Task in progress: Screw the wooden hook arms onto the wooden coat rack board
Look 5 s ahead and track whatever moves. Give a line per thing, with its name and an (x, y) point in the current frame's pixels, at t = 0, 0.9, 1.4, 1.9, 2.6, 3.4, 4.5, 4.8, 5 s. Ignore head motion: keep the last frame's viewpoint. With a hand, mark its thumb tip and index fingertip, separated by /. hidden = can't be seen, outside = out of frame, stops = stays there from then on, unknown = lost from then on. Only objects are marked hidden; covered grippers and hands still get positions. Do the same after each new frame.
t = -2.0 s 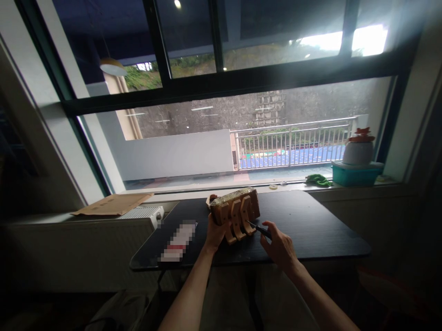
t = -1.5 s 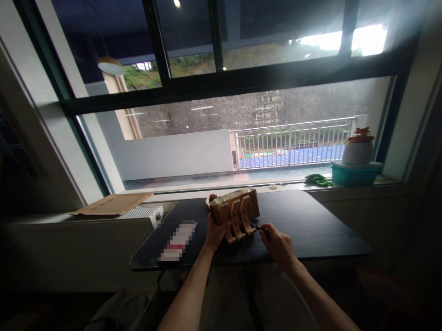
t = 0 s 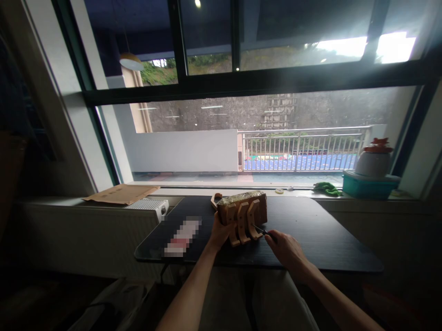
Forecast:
right hand: (268, 236)/(268, 240) (269, 237)/(266, 235) (267, 237)/(266, 240) (272, 237)/(265, 232) (270, 238)/(265, 229) (269, 238)/(264, 228) (273, 236)/(264, 230) stops

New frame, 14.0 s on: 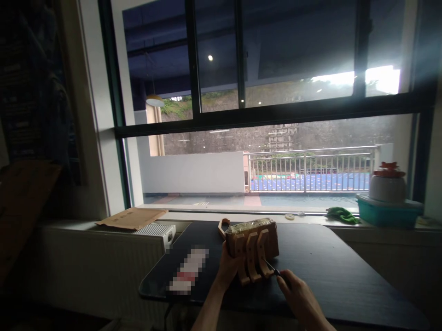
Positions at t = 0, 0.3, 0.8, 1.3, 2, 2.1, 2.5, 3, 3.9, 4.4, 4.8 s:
right hand: (280, 276)/(276, 279) (281, 274)/(277, 274) (280, 269)/(277, 273) (285, 276)/(278, 270) (285, 274)/(280, 272) (284, 274)/(280, 273) (284, 275)/(278, 267) (280, 272)/(276, 266) (282, 276)/(273, 260) (279, 272)/(273, 265) (286, 278)/(273, 270)

